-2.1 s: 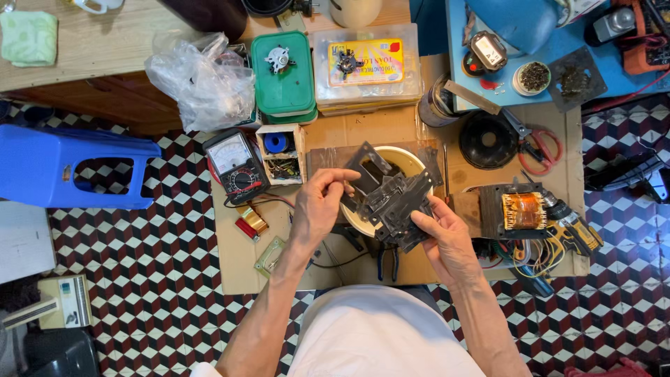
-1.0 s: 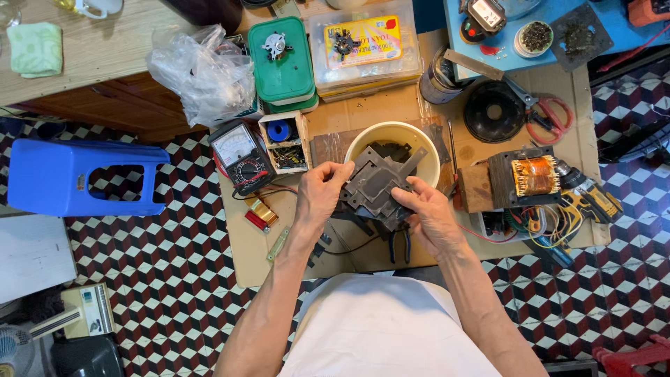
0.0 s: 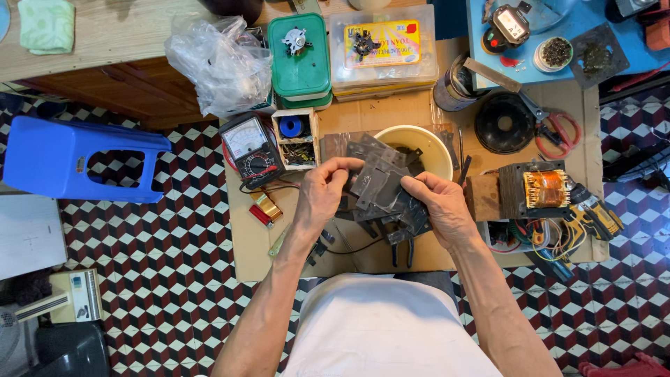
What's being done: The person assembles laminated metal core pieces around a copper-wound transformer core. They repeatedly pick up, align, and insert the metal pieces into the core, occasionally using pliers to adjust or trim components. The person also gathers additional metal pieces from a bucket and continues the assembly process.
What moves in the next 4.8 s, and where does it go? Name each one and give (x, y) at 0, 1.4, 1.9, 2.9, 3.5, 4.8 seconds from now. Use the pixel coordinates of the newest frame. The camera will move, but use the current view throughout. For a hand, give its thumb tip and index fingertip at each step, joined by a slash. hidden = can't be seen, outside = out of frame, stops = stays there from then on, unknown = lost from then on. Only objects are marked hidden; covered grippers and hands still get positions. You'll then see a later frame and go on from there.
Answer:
stack of dark E-shaped laminations: (383, 188) (401, 157) (374, 157) (373, 175) (359, 219) (309, 233)
left hand: (344, 171)/(358, 166) (373, 155)/(367, 149) (355, 154)/(351, 153) (341, 161)/(340, 159) (323, 198)/(346, 196) (298, 237)/(296, 234)
right hand: (409, 181)/(406, 187) (443, 174)/(442, 168) (460, 174)/(454, 169) (460, 174)/(457, 167) (374, 209)/(376, 194) (403, 170)/(403, 156)

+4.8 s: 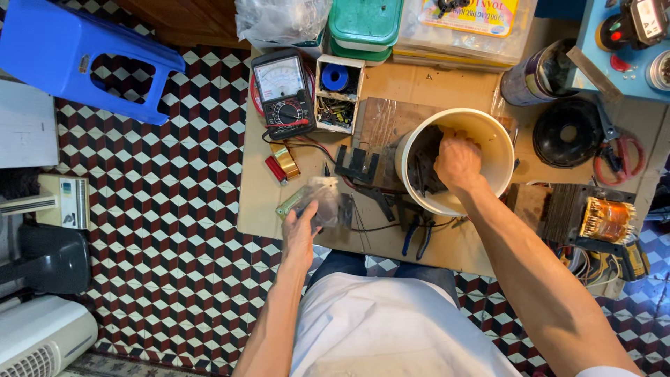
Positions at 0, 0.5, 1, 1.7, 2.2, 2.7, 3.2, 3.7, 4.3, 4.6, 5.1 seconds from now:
cream plastic bucket: (456, 162) (456, 162) (456, 162) (456, 162) (456, 162) (456, 162) (456, 162) (456, 162) (457, 175) stops
stack of dark E-shaped laminations: (326, 203) (353, 173) (329, 198) (357, 210) (382, 242) (341, 209) (343, 224) (368, 214) (369, 204) (370, 203) (421, 204)
single E-shaped metal plate: hidden hidden (457, 170) (478, 189) (413, 220) hidden hidden hidden hidden hidden hidden
bunch of mixed dark lamination pieces: (425, 162) (425, 162) (425, 162) (425, 162) (425, 162) (425, 162) (425, 162) (425, 162) (434, 173) stops
left hand: (314, 205)/(311, 201) (343, 173)/(340, 169) (313, 197)/(315, 193) (330, 200)/(334, 196) (356, 236)/(364, 230) (328, 203)/(329, 197) (329, 222)/(331, 217) (351, 213)/(353, 210) (347, 207)/(346, 203) (348, 207)/(346, 201) (393, 204)/(402, 201)
right hand: (443, 157)/(448, 142) (441, 164)/(448, 149) (477, 169)/(476, 173) (512, 208)/(517, 187) (439, 240)/(431, 224) (473, 207)/(471, 195) (430, 173)/(447, 143) (425, 173)/(440, 143) (423, 170)/(439, 143) (421, 171)/(438, 148) (420, 175)/(441, 143)

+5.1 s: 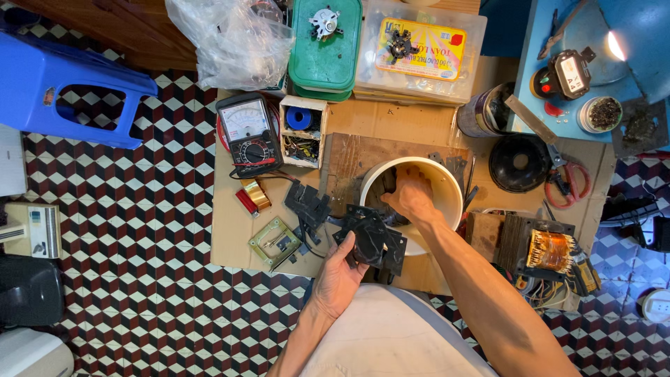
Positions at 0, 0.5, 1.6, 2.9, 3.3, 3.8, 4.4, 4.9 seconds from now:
stack of dark E-shaped laminations: (372, 239) (379, 238) (381, 234) (347, 171) (351, 175) stops
bunch of mixed dark lamination pieces: (387, 199) (391, 198) (409, 210) (456, 248) (449, 274) (412, 286) (406, 277) (424, 288)
left hand: (348, 237)/(357, 233) (353, 236)/(362, 232) (357, 235)/(367, 227) (339, 172)/(331, 163) (407, 219)/(430, 206) (372, 229)/(389, 223) (365, 228)/(387, 225) (377, 242)/(383, 219)
right hand: (382, 198)/(401, 167) (381, 195)/(397, 180) (399, 220)/(391, 193) (445, 235)/(453, 219) (427, 237)/(440, 220) (393, 276)/(406, 236) (421, 220)/(421, 205) (433, 226)/(430, 211)

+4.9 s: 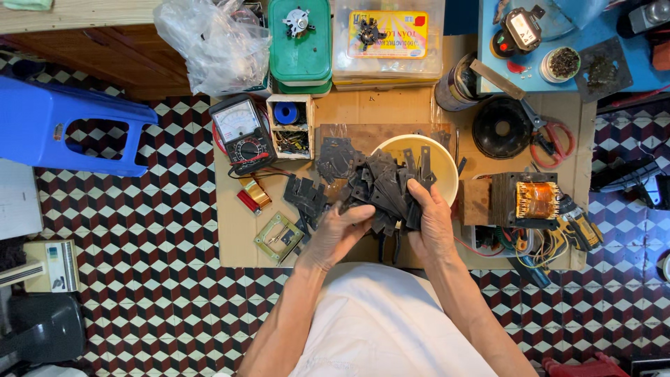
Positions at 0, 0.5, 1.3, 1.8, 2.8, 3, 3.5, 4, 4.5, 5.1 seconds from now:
bunch of mixed dark lamination pieces: (386, 191) (398, 190) (392, 193) (377, 194) (378, 192) (388, 191) (386, 184) (407, 178) (398, 186) (335, 155)
left hand: (364, 203)/(369, 185) (385, 188)/(386, 185) (376, 199)/(373, 195) (365, 198)/(361, 197) (376, 196)/(370, 191) (374, 196)/(372, 186) (369, 187)/(374, 179) (376, 185)/(377, 173) (383, 205)/(389, 199) (329, 163)/(313, 152)
right hand: (414, 182)/(411, 171) (420, 186)/(419, 165) (418, 181)/(416, 176) (417, 176)/(421, 171) (405, 197)/(403, 198) (427, 189)/(421, 193) (453, 184)/(451, 186) (457, 178)/(457, 173) (438, 190)/(431, 191) (462, 215)/(454, 212)

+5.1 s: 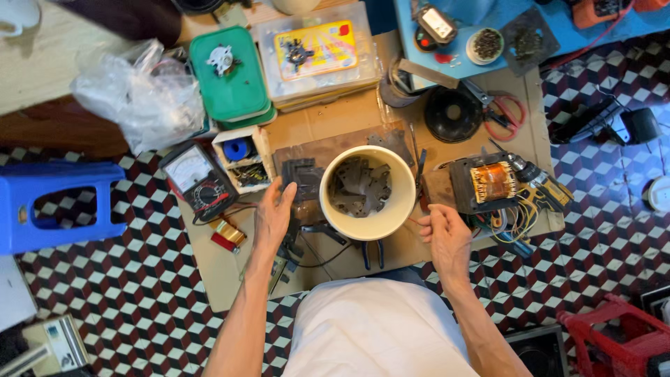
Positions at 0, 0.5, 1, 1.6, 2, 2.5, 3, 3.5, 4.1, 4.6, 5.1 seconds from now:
cream plastic bucket: (367, 193) (356, 188) (353, 191) (356, 196) (358, 195) (379, 167) (362, 156) (362, 148) stops
small pile of flat metal strips: (392, 143) (392, 143) (390, 132) (390, 135) (392, 132) (364, 156) hidden hidden hidden hidden hidden
small bunch of E-shaped steel plates: (290, 232) (290, 232) (290, 232) (290, 232) (290, 232) (290, 232) (290, 232) (290, 232) (280, 218) (277, 235) (296, 231)
left hand: (295, 186)/(279, 177) (320, 216)/(322, 214) (323, 218)/(325, 226) (327, 218)/(328, 227) (327, 215)/(327, 223) (346, 190)/(348, 191) (328, 197)/(331, 189) (266, 227)/(254, 224) (273, 219)/(269, 220) (267, 237)/(274, 241) (247, 240)/(252, 229)
right hand: (435, 210)/(428, 207) (407, 148)/(415, 137) (389, 148)/(405, 124) (392, 146)/(402, 137) (390, 140)/(398, 129) (370, 165)/(371, 147) (379, 142)/(380, 144) (337, 256)/(328, 235) (347, 255)/(347, 244) (317, 228)/(312, 225) (326, 226)/(323, 218)

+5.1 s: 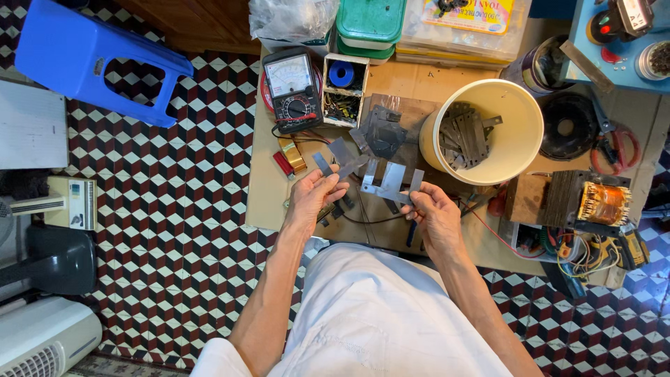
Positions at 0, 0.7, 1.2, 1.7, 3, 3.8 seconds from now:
small bunch of E-shaped steel plates: (392, 183) (393, 177) (394, 178) (414, 181) (472, 230) hidden
loose gray E-shaped steel plate: (339, 162) (336, 164) (325, 162) stops
left hand: (334, 175)/(337, 168) (331, 181)/(333, 188) (353, 176)/(359, 171) (404, 189)/(405, 179) (486, 199)/(476, 215) (600, 207)/(536, 183)
right hand: (416, 193)/(412, 185) (416, 193)/(414, 181) (414, 192)/(414, 185) (442, 198)/(451, 175) (655, 278)/(630, 270) (650, 193)/(616, 179)

